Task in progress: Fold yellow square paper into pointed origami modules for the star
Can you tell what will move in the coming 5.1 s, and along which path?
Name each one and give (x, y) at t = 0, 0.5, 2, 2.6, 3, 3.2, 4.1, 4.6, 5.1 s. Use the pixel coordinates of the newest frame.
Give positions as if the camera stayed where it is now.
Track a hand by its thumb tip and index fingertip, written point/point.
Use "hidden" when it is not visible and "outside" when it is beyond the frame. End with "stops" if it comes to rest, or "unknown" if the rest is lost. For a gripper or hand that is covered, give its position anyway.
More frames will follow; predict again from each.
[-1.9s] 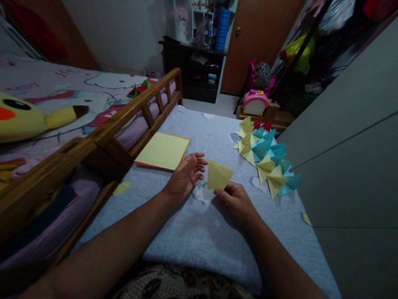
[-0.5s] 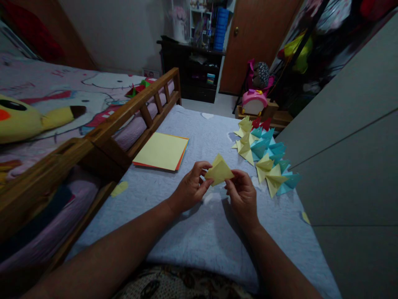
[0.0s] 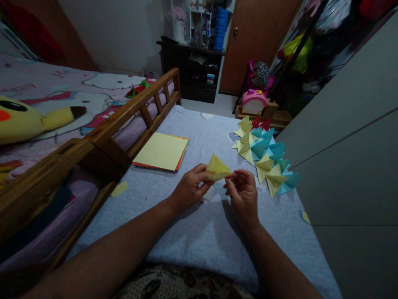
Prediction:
folded yellow origami paper: (217, 169) (216, 170) (215, 177) stops
left hand: (213, 181)/(221, 179) (210, 181)/(219, 180) (211, 187)/(221, 173) (214, 185)/(216, 182) (218, 183)/(214, 186) (217, 183)/(215, 184) (218, 186)/(214, 187) stops
right hand: (227, 180)/(234, 173) (229, 180)/(230, 176) (222, 190)/(216, 175) (223, 187)/(218, 182) (222, 186)/(219, 187) (221, 187)/(219, 185) (221, 186)/(217, 185) (222, 185)/(220, 186) (226, 183)/(229, 173)

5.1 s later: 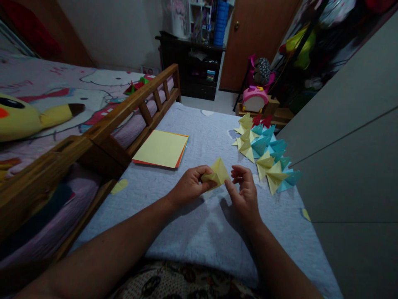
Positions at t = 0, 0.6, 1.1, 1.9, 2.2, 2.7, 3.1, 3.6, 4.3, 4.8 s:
folded yellow origami paper: (218, 174) (222, 188) (220, 188) (221, 186) (221, 189) (221, 176) (217, 173) stops
left hand: (218, 184)/(212, 184) (217, 197)/(215, 193) (221, 194)/(222, 177) (219, 196)/(216, 197) (221, 197)/(215, 199) (220, 180)/(217, 187) (219, 183)/(219, 181) (216, 182)/(211, 161) (211, 179)/(210, 167) (210, 180)/(209, 167)
right hand: (226, 180)/(229, 171) (223, 181)/(226, 185) (229, 176)/(228, 189) (218, 184)/(220, 187) (228, 176)/(228, 189) (216, 185)/(214, 185) (223, 181)/(221, 181) (226, 182)/(226, 168) (228, 184)/(225, 172) (228, 184)/(223, 178)

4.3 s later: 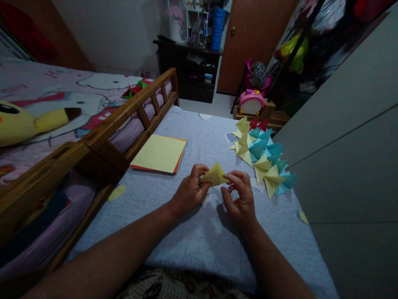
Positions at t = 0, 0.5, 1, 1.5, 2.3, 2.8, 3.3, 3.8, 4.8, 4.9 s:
folded yellow origami paper: (215, 175) (214, 176) (219, 177) (218, 178) (214, 182) (215, 180) (216, 183) (219, 192) (214, 180) (211, 177)
left hand: (209, 184)/(208, 172) (208, 184)/(207, 172) (211, 186)/(219, 186) (209, 186)/(218, 186) (210, 189)/(218, 173) (211, 189)/(214, 185) (213, 192)/(216, 193) (212, 199)/(217, 201) (217, 193)/(218, 191) (217, 191)/(217, 188)
right hand: (226, 188)/(223, 177) (226, 188)/(222, 183) (228, 185)/(228, 178) (228, 183)/(230, 181) (228, 190)/(220, 186) (224, 194)/(218, 185) (226, 191)/(221, 187) (225, 184)/(225, 190) (223, 190)/(224, 188) (220, 190)/(221, 188)

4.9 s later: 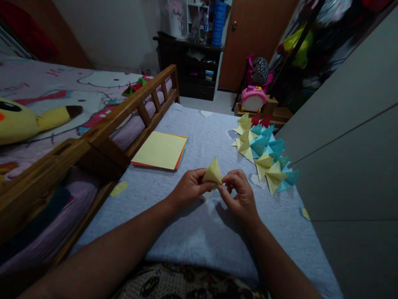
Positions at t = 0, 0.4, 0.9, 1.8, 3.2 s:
folded yellow origami paper: (213, 174) (213, 173) (211, 172) (214, 176) (217, 195)
left hand: (219, 187)/(218, 184) (220, 184)/(215, 187) (217, 181)/(212, 184) (219, 185)/(216, 186) (218, 203)/(217, 204)

